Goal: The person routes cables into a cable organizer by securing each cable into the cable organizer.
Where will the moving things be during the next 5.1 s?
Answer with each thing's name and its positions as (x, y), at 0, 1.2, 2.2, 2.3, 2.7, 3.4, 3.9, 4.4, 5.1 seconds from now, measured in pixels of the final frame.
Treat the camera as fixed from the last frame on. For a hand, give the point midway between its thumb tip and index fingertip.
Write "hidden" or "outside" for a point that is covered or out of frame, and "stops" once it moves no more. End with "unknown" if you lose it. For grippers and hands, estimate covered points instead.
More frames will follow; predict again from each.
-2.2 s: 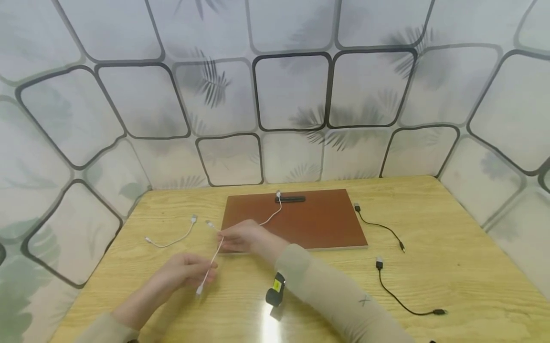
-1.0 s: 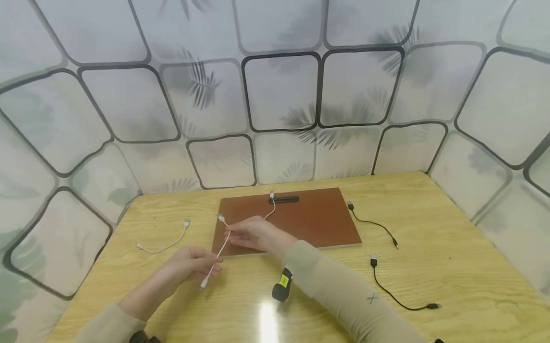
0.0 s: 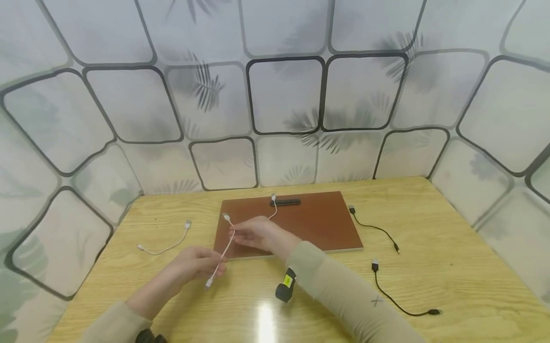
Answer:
short white USB cable: (227, 247) (255, 226) (266, 218) (267, 218) (271, 215) stops
left hand: (225, 260) (250, 238) (263, 227) (264, 226) (265, 223) stops
right hand: (231, 228) (261, 210) (276, 203) (276, 203) (280, 202) stops

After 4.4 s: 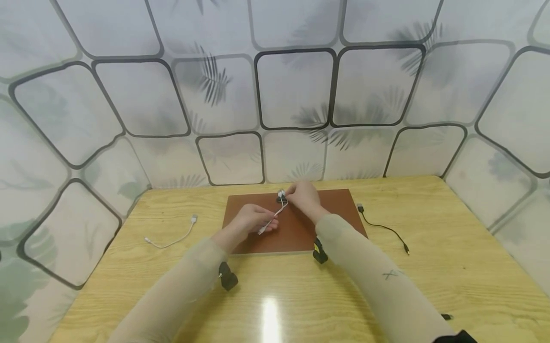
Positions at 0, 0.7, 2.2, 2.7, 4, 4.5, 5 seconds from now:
left hand: (275, 218) (275, 218) (273, 221) (261, 220) (238, 219) (228, 222) (211, 224)
right hand: (287, 196) (288, 197) (287, 197) (287, 196) (275, 199) (267, 201) (261, 204)

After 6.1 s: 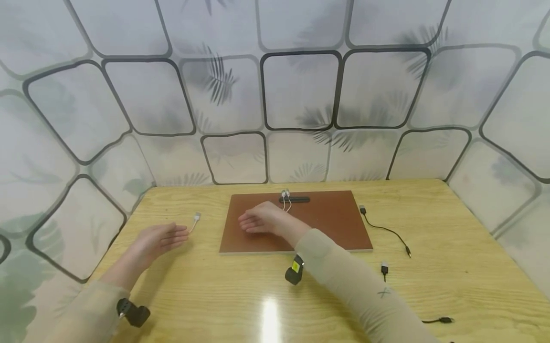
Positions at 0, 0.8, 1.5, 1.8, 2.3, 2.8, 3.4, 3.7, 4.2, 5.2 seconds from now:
short white USB cable: (191, 232) (191, 232) (173, 238) (175, 237) (177, 233) (182, 232) (187, 232) (190, 233) (193, 235) (207, 234)
left hand: (181, 227) (166, 231) (164, 230) (168, 231) (174, 235) (181, 239) (189, 239) (194, 238) (199, 241) (213, 244)
right hand: (242, 216) (222, 224) (210, 228) (205, 226) (201, 222) (197, 224) (197, 226) (197, 225) (200, 224) (216, 217)

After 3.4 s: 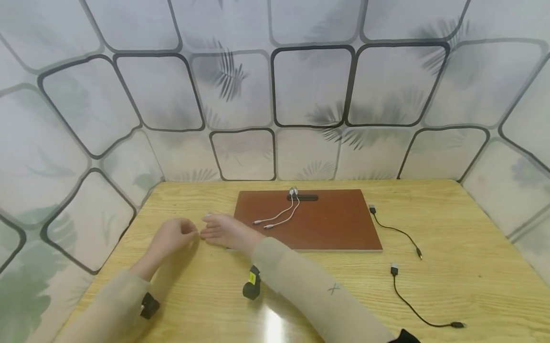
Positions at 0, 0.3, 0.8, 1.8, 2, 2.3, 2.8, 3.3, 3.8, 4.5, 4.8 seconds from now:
short white USB cable: (198, 232) (201, 233) (205, 236) (218, 235) (222, 236) (226, 237) (230, 239) (243, 237) (255, 236) (268, 230) (271, 227)
left hand: (197, 235) (202, 234) (207, 237) (220, 240) (223, 242) (227, 242) (232, 242) (242, 239) (251, 238) (263, 235) (268, 232)
right hand: (205, 222) (205, 221) (208, 220) (224, 214) (226, 216) (231, 216) (239, 214) (250, 212) (261, 211) (273, 208) (277, 206)

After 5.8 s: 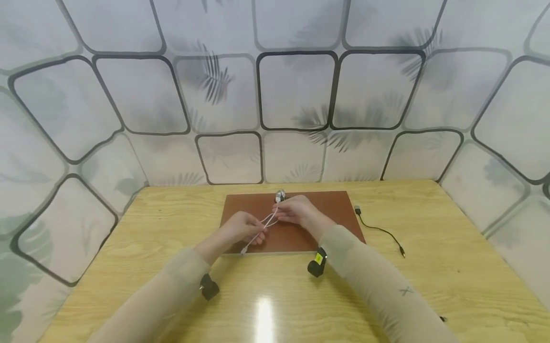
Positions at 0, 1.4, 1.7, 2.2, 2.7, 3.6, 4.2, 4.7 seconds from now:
short white USB cable: (266, 224) (278, 219) (278, 219) (279, 217) stops
left hand: (266, 231) (277, 227) (278, 225) (279, 222) stops
right hand: (274, 205) (285, 200) (287, 198) stops

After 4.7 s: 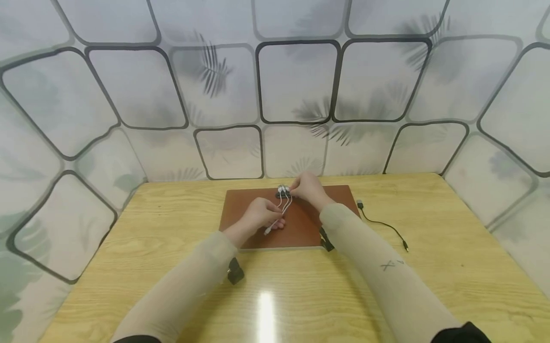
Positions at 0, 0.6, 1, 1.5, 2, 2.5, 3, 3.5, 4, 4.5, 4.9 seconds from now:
left hand: (283, 215) (283, 215) (282, 215) (280, 215) (277, 213) (273, 209) (274, 207) (285, 209) (297, 216) (303, 220) (310, 226)
right hand: (292, 192) (293, 194) (292, 192) (291, 192) (293, 191) (294, 191) (299, 194) (307, 202) (319, 211) (331, 221) (343, 233)

